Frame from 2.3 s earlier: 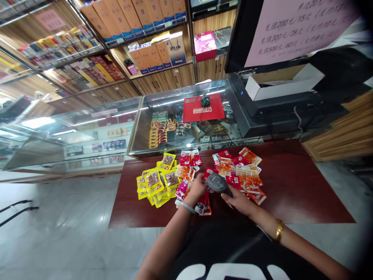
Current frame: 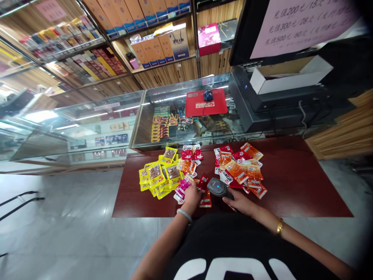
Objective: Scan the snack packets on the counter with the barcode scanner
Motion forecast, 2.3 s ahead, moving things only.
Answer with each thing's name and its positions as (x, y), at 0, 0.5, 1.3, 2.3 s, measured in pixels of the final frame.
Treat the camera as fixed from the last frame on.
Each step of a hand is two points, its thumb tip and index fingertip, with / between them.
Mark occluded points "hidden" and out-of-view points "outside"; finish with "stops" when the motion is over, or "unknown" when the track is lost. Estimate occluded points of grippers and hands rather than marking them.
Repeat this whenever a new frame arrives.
gray barcode scanner: (219, 188) (217, 189) (212, 186) (213, 181)
red snack packet: (203, 182) (212, 175) (228, 172) (228, 172)
magenta snack packet: (183, 187) (183, 187) (193, 181) (197, 174)
left hand: (202, 192)/(196, 184) (207, 185)/(206, 179) (194, 188)/(188, 182) (200, 179)/(196, 176)
right hand: (222, 199)/(217, 191) (222, 199)/(217, 192) (216, 197)/(211, 189) (217, 191)/(211, 183)

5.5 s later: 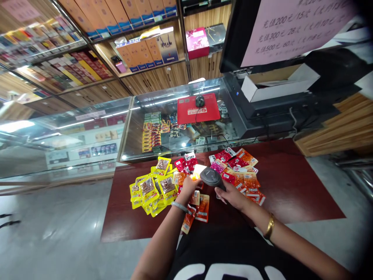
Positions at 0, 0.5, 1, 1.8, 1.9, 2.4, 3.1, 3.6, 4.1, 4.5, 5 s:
gray barcode scanner: hidden (218, 174) (214, 174) (213, 182) (212, 184) (211, 192) (214, 187) (211, 186) (213, 186) (214, 187) (217, 187)
red snack packet: (191, 161) (191, 160) (199, 158) (225, 161) (225, 161) (225, 161) (225, 161) (225, 161) (225, 161) hidden hidden
orange snack packet: (179, 179) (179, 179) (180, 178) (183, 177) (183, 178) (181, 179) (214, 170) (225, 167) stops
red snack packet: hidden hidden hidden hidden hidden hidden hidden (191, 172) (194, 171) (215, 164) (244, 154)
red snack packet: hidden hidden hidden hidden hidden hidden hidden hidden hidden (198, 192) (202, 182)

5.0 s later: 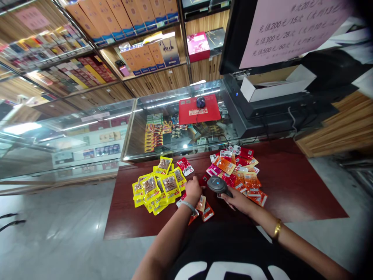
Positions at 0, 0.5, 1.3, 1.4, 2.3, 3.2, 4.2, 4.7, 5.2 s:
gray barcode scanner: (218, 185) (219, 183) (218, 181) (219, 179) (224, 189) (222, 194) (224, 194) (219, 195) hidden
red snack packet: (203, 180) (205, 177) (229, 172) (229, 172) hidden hidden hidden hidden hidden
red snack packet: (185, 166) (185, 166) (190, 161) (196, 162) hidden hidden hidden hidden hidden
orange snack packet: (201, 204) (201, 204) (201, 204) (201, 204) (201, 203) (206, 186) hidden hidden hidden
orange snack packet: hidden hidden hidden hidden hidden (206, 208) (205, 181) (217, 176) (229, 171)
orange snack packet: (207, 212) (207, 212) (207, 212) (207, 212) (207, 212) (207, 212) (207, 212) (207, 212) (204, 178)
left hand: (204, 188)/(197, 182) (206, 183)/(199, 179) (191, 167)/(184, 165) (196, 169)/(190, 166) (202, 199)/(202, 191) (206, 189)/(201, 183) (207, 192)/(201, 186) unknown
right hand: (220, 194)/(218, 191) (222, 193)/(218, 188) (220, 189)/(217, 186) (221, 187)/(218, 183) (227, 198)/(224, 195) (225, 205)/(221, 197) (227, 206)/(221, 197) (223, 206)/(218, 198) unknown

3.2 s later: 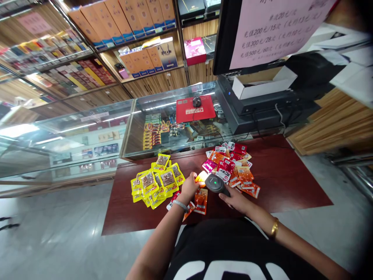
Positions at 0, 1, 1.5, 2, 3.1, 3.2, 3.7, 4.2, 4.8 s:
gray barcode scanner: (216, 184) (217, 185) (213, 186) hidden (205, 195) (202, 198) (197, 197) (207, 191) (214, 190)
orange snack packet: (200, 198) (201, 175) (212, 170) (223, 165) hidden hidden hidden hidden hidden
orange snack packet: (200, 208) (200, 208) (200, 208) (198, 170) (219, 163) (219, 163) (219, 163) (219, 163) hidden
red snack packet: hidden (176, 198) (176, 198) (176, 198) (176, 197) (173, 200) (174, 196) (191, 181) (199, 172)

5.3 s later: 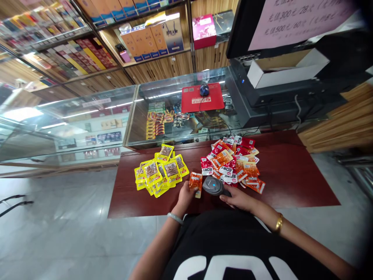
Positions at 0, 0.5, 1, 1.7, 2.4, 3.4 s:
gray barcode scanner: (214, 187) (215, 186) (222, 185) (198, 178) (187, 168) (193, 163)
orange snack packet: (196, 184) (197, 173) (222, 156) (221, 159) stops
yellow snack packet: (172, 170) (172, 170) (172, 170) (172, 170) (174, 167) (195, 151)
left hand: (197, 187)/(193, 185) (193, 173)/(194, 175) (215, 161)/(217, 160) (176, 178)/(164, 167) (179, 172)/(179, 172) (181, 170)/(170, 160)
right hand: (219, 197)/(215, 192) (220, 197)/(216, 192) (227, 195)/(220, 189) (199, 187)/(198, 182) (186, 178)/(189, 174) (193, 169)/(196, 170)

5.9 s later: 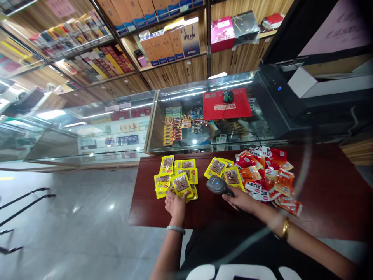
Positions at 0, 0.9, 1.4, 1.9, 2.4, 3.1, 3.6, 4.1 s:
gray barcode scanner: (218, 186) (218, 191) (215, 193) (219, 192) (217, 196) (216, 198) (218, 198) (218, 191)
yellow snack packet: (181, 184) (219, 178) (226, 183) (226, 183) (226, 183) hidden hidden hidden
yellow snack packet: hidden (185, 177) (187, 177) (196, 179) (202, 177) (219, 180) stops
yellow snack packet: hidden (175, 185) (175, 185) (175, 185) (175, 185) (177, 186) (179, 185) (201, 188)
left hand: (185, 191)/(171, 189) (212, 194)/(212, 190) (186, 180)/(183, 168) (195, 175)/(193, 173) (200, 175)/(197, 173) (186, 191)/(173, 193) (176, 184)/(177, 187) (197, 191)/(198, 188)
right hand: (221, 195)/(219, 193) (223, 203)/(220, 197) (218, 203)/(216, 198) (224, 204)/(219, 194) (222, 208)/(216, 198) (220, 210)/(215, 200) (223, 210)/(218, 201) (222, 202)/(218, 195)

